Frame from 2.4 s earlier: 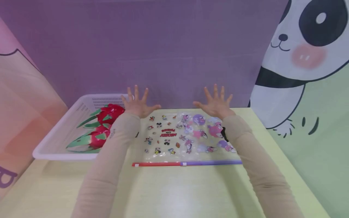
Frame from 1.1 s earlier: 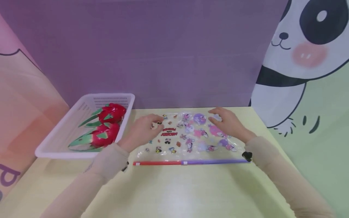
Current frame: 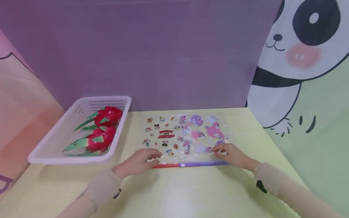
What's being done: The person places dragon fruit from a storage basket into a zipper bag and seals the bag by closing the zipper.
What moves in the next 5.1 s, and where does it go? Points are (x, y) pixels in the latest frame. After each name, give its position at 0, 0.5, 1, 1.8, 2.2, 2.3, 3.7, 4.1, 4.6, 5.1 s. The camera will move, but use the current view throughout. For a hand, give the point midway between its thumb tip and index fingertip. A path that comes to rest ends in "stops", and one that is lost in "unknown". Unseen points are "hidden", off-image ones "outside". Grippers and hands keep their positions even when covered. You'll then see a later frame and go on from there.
clear bag with purple zipper: (206, 137) (205, 137) (206, 137) (204, 136) (202, 135) (201, 134) (191, 127) (186, 125) (185, 114) (187, 115)
left hand: (162, 159) (163, 162) (163, 164) (163, 164) (163, 160) (164, 156) (182, 127) (169, 129) (159, 129) (163, 127)
right hand: (213, 153) (213, 161) (214, 162) (211, 158) (210, 152) (209, 149) (187, 132) (200, 119) (210, 115) (210, 114)

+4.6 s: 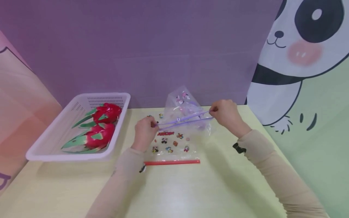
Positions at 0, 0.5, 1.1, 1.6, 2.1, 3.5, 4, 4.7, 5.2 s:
clear bag with purple zipper: (185, 111) (187, 112) (187, 122) (188, 125) (190, 126) stops
left hand: (159, 126) (163, 124) (171, 134) (174, 139) (174, 140) (100, 135) (98, 136) (105, 134) (99, 139)
right hand: (211, 112) (211, 111) (201, 109) stops

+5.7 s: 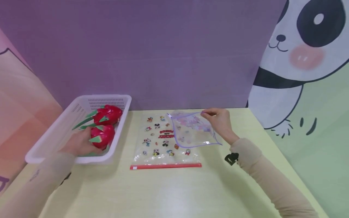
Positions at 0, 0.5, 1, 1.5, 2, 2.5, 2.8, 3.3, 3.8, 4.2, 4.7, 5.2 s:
clear bag with purple zipper: (193, 128) (194, 128) (192, 127) (191, 127) (190, 127) (190, 128) (188, 128) (188, 128) (188, 124) (187, 118) (198, 113) (198, 109)
red dragon fruit with green leaves: (100, 137) (99, 135) (99, 129) (99, 125) (115, 124) (135, 129) (147, 138) (168, 141) (176, 136) (178, 137) (182, 144) (177, 135)
left hand: (100, 141) (100, 140) (99, 132) (98, 129) (113, 127) (132, 131) (144, 141) (166, 144) (175, 139) (175, 139) (182, 144) (177, 136)
right hand: (202, 113) (204, 113) (201, 112) (200, 111) (199, 112) (199, 112) (197, 113) (192, 116) (189, 118) (187, 118) (185, 119) (184, 120)

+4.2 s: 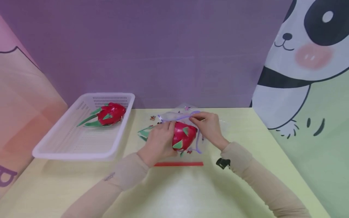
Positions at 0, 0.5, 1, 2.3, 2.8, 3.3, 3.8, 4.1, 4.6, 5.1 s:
clear bag with purple zipper: (190, 117) (201, 112) (201, 107) (187, 121) (187, 127) (188, 129) (193, 129) (194, 127) stops
red dragon fruit with green leaves: (181, 136) (185, 143) (180, 134) (190, 142) (184, 148) (182, 147) (192, 143) (193, 141) (194, 140) (192, 138)
left hand: (177, 138) (185, 143) (180, 135) (188, 139) (184, 140) (176, 135) (176, 126) (178, 122) (179, 119) (176, 118)
right hand: (190, 117) (188, 118) (187, 119) (188, 116) (191, 115) (193, 114) (204, 112) (208, 113) (221, 140) (216, 144)

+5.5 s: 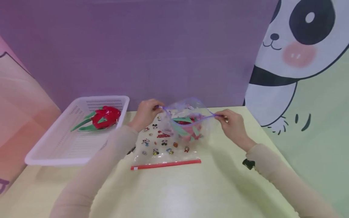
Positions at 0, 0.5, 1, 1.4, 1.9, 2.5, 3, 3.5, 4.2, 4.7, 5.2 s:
clear bag with purple zipper: (188, 117) (189, 105) (193, 109) (192, 114) (191, 114) (192, 114) (190, 115) stops
red dragon fruit with green leaves: (187, 128) (186, 119) (193, 131) (192, 133) stops
left hand: (165, 108) (161, 86) (163, 87) (161, 94) (158, 97) (158, 99) (159, 99) (161, 99) stops
right hand: (216, 116) (222, 88) (230, 86) (229, 92) (226, 92) (220, 87) (173, 88) (160, 97) (164, 98) (169, 98) (168, 100)

